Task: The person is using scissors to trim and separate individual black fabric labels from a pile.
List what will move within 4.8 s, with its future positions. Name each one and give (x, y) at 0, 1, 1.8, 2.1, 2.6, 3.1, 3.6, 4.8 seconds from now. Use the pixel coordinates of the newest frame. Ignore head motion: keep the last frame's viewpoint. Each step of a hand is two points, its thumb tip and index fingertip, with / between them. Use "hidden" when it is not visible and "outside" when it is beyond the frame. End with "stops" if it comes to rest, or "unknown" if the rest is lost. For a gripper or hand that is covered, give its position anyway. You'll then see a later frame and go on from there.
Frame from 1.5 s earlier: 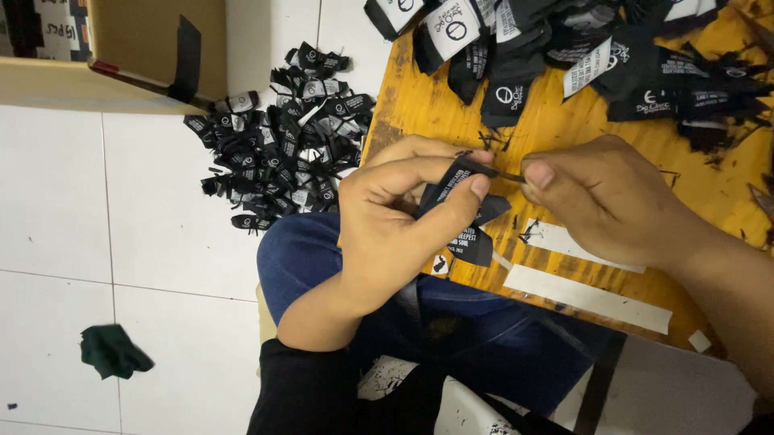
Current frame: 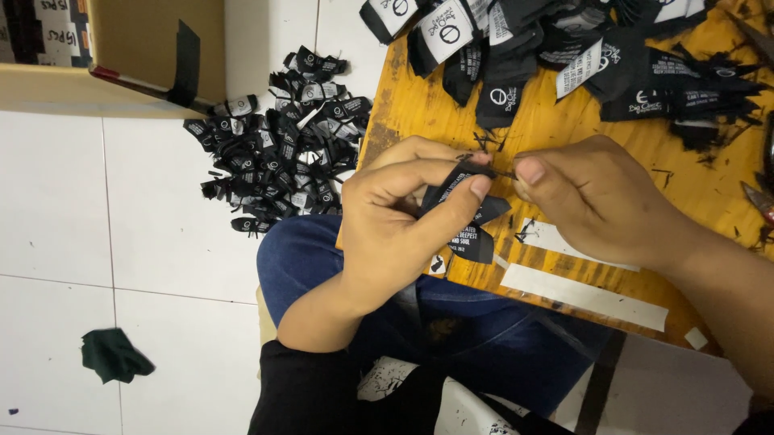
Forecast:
bunch of black fabric labels: (466, 210) (469, 214) (475, 216) (478, 220) (476, 217) (469, 215) stops
left hand: (483, 184)/(481, 181) (487, 187)/(486, 179) (492, 191)/(494, 184) (498, 199)/(497, 188) (493, 191)/(495, 184) (489, 191)/(482, 179) (486, 186)/(479, 178) (488, 189)/(484, 181)

